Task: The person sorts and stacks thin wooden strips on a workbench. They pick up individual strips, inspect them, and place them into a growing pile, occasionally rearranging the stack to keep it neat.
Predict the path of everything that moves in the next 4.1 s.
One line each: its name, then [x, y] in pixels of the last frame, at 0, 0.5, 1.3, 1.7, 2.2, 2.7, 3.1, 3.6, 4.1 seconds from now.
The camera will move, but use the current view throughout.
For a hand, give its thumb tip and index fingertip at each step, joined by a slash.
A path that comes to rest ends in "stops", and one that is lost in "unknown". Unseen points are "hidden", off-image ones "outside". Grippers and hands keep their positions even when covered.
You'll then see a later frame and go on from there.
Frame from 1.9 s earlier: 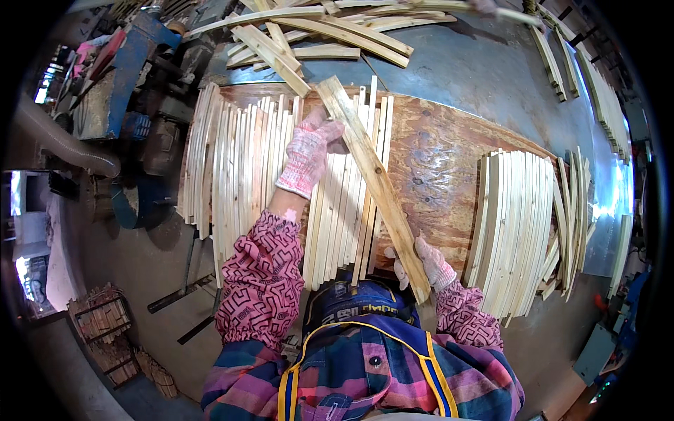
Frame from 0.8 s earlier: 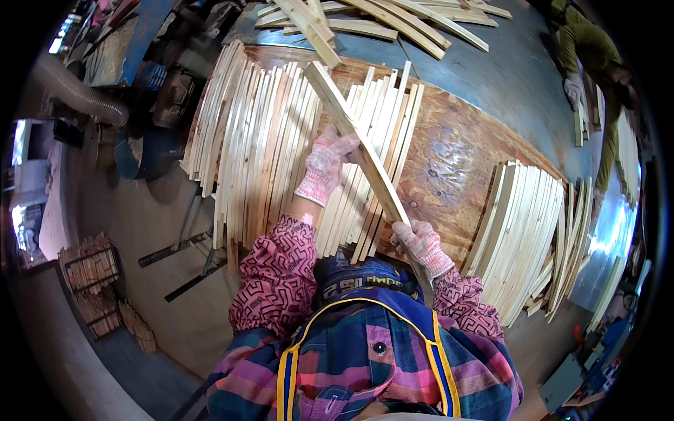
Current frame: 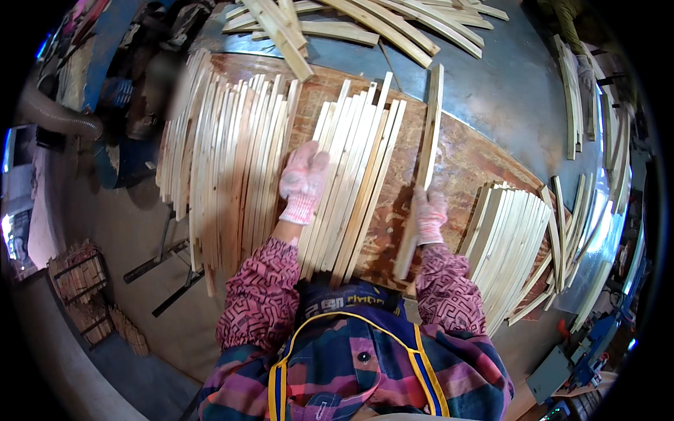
knotty wooden strip: [423, 168] [388, 160] [388, 160] [388, 160] [388, 160] hidden hidden hidden hidden
pair of wooden strips: [280, 37] [272, 14] [336, 90] [420, 198] [418, 207] [392, 175] [374, 213] hidden hidden
brownish wooden strip: [384, 29] [384, 29] [464, 73] [448, 180] [437, 194] [537, 220] [545, 262] stops
bundle of wooden strips: [350, 184] [350, 184] [350, 184] [350, 184] [350, 184] [350, 184] [328, 198] [369, 212] [471, 146]
left hand: [317, 158]/[309, 144] [318, 54]/[287, 42] [344, 161]/[339, 129] [411, 235]/[405, 208] [417, 248]/[403, 208] [376, 241]/[380, 213] [303, 165]/[287, 148] [348, 180]/[331, 154] [480, 135]/outside
right hand: [410, 191]/[420, 190] [426, 92]/[430, 82] [465, 148]/[479, 127] [424, 209]/[425, 196] [415, 225]/[422, 214] [503, 280]/[526, 274] [449, 207]/[456, 195] [401, 191]/[425, 190] [616, 193]/[637, 164]

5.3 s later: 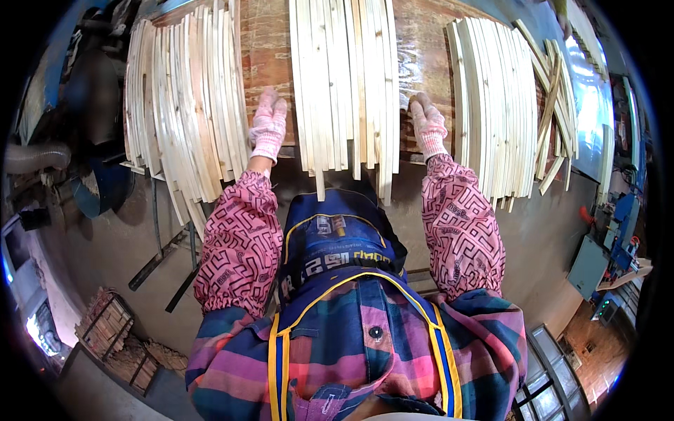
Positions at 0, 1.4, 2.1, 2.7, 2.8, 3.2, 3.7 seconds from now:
left hand: [283, 100]/[272, 87] [365, 198]/[353, 175] [308, 138]/[284, 112] [369, 131]/[357, 108] [380, 123]/[366, 100] [371, 122]/[355, 90] [385, 114]/[377, 87]
right hand: [413, 103]/[417, 97] [348, 101]/[361, 92] [390, 123]/[399, 102] [382, 157]/[407, 122] [382, 156]/[407, 119] [416, 163]/[431, 131] [404, 165]/[420, 148]

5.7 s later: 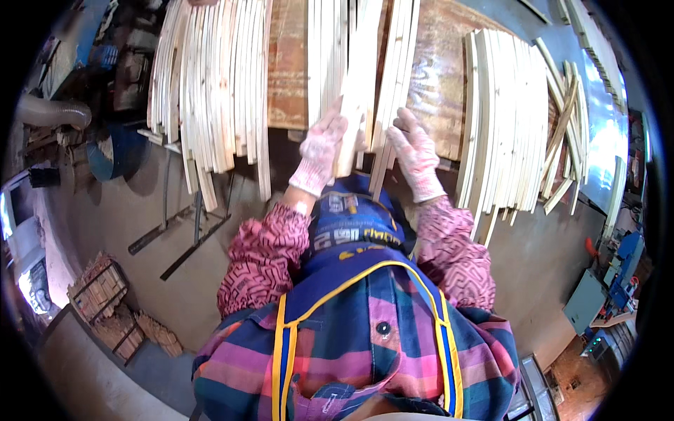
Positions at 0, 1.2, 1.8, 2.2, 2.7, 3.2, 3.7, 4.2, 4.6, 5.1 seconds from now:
bundle of wooden strips: [360, 68] [418, 99] [516, 120] [524, 70] stops
pale wooden strip: hidden hidden hidden outside outside [329, 0] outside [279, 6] [141, 121] [162, 172]
yellowish wooden strip: hidden hidden hidden outside outside outside outside outside [307, 22] [303, 17]
pale curved wooden strip: hidden hidden hidden hidden hidden outside outside outside [294, 26] [310, 20]
left hand: [337, 118]/[343, 101] [368, 128]/[363, 110] [495, 155]/[470, 111] [469, 128]/[445, 98] [361, 43]/[353, 37] [324, 0]/outside [297, 49]/[273, 34] [288, 71]/[259, 59] [178, 173]/[151, 174] [178, 171]/[177, 178]
right hand: [393, 137]/[407, 117] [441, 147]/[459, 117] [536, 153]/[543, 143] [551, 138]/[558, 139] outside [416, 54]/[413, 36] outside outside [356, 101]/[373, 70] [364, 93]/[390, 72]

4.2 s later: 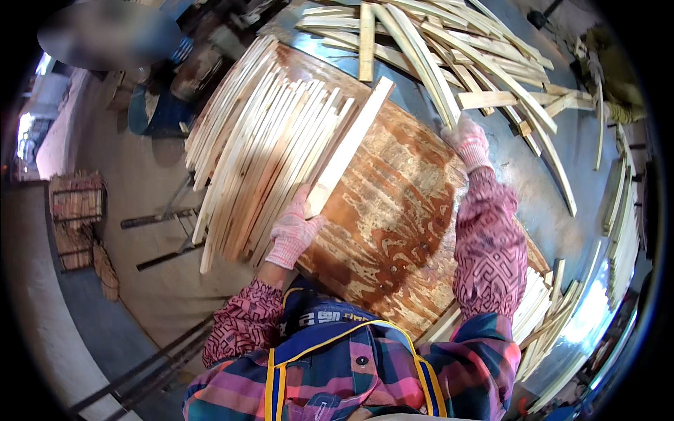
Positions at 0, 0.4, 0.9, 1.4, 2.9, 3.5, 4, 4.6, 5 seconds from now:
pale wooden strip: [349, 147] [175, 174] [181, 184] [202, 171] hidden hidden hidden hidden hidden
yellowish wooden strip: [416, 63] [366, 170] [364, 170] [338, 178] [388, 210] [375, 204] [385, 199] [377, 205] [371, 193]
pale curved wooden strip: [430, 61] [349, 176] [367, 169] hidden [318, 171] stops
bark-edged wooden strip: hidden hidden hidden hidden hidden hidden hidden [478, 167] [420, 218]
left hand: [319, 219]/[302, 187] [190, 239]/[167, 222] [195, 194]/[191, 195] [213, 180]/[213, 180] [293, 240]/[286, 217] [366, 216]/[365, 207] [377, 214]/[370, 212] [369, 216]/[365, 214] [343, 204]/[354, 200]
right hand: [443, 132]/[456, 127] [362, 264]/[394, 243] [372, 262]/[405, 257] [358, 266]/[389, 260] [372, 259]/[374, 246] [415, 226]/[404, 232] [485, 148]/[478, 143] [489, 137]/[479, 134] [396, 270]/[409, 262]

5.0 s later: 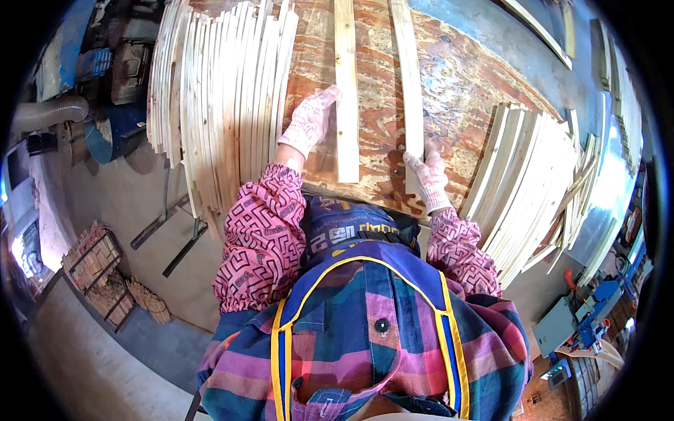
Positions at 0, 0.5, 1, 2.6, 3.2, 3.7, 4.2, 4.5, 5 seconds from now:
yellowish wooden strip: [347, 84] [332, 88] hidden hidden hidden hidden hidden hidden hidden
bark-edged wooden strip: [410, 89] [413, 82] [364, 100] [359, 34] [336, 85] [300, 76] [336, 86] stops
tan wooden strip: hidden hidden hidden outside outside outside [384, 39] [387, 68] [379, 105]
long curved wooden strip: hidden hidden hidden hidden outside outside outside outside [436, 97]
left hand: [323, 106]/[332, 97] [322, 119]/[315, 109] [353, 133]/[341, 115] [365, 66]/[354, 62] [326, 156]/[326, 143] [304, 150]/[300, 138] [363, 117]/[342, 95] [392, 110]/[382, 89] [378, 163]/[368, 133]
right hand: [406, 151]/[417, 139] [400, 139]/[413, 116] [361, 167]/[369, 139] [450, 7]/outside outside outside [388, 154]/[390, 126] [446, 47]/[462, 35] [420, 163]/[430, 136]

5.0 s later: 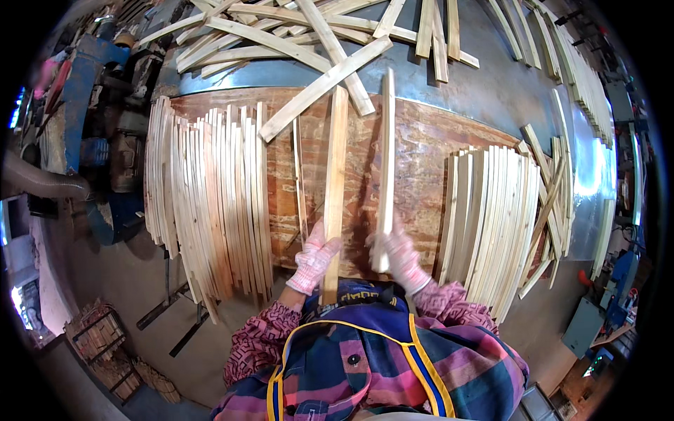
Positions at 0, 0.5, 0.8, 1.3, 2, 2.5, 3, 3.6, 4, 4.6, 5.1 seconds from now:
bark-edged wooden strip: [299, 179] [299, 179] [299, 179] [299, 179] [305, 194] [304, 196] [299, 189] [314, 181] [363, 192] [565, 208] hidden
tan wooden strip: [335, 189] [266, 195] [266, 195] hidden hidden hidden hidden hidden hidden hidden hidden
long curved wooden strip: [386, 168] [350, 197] [348, 221] [283, 191] [276, 199] [276, 199] [276, 199] [276, 199] [276, 199] [276, 199] hidden
wide pale wooden strip: [324, 86] [324, 86] [312, 73] [350, 203] [350, 207] [330, 219] [330, 216] [332, 228] [340, 217] [344, 207] [274, 242]
left hand: [342, 240]/[331, 216] [336, 255]/[324, 224] [324, 280]/[313, 252] [283, 254]/[255, 233] [299, 228]/[314, 225] [317, 244]/[308, 221] [306, 252]/[290, 221] [319, 247]/[316, 221] [337, 226]/[354, 232] [358, 254]/[330, 224] [304, 276]/[304, 248]
right hand: [375, 233]/[384, 207] [339, 100]/[349, 106] [335, 64]/[343, 64] [358, 198]/[359, 186] [351, 198]/[358, 188] [337, 205]/[343, 197] [341, 205]/[354, 191] [336, 212]/[344, 195] [364, 218]/[359, 208] [546, 230]/[561, 220] [351, 233]/[350, 216]

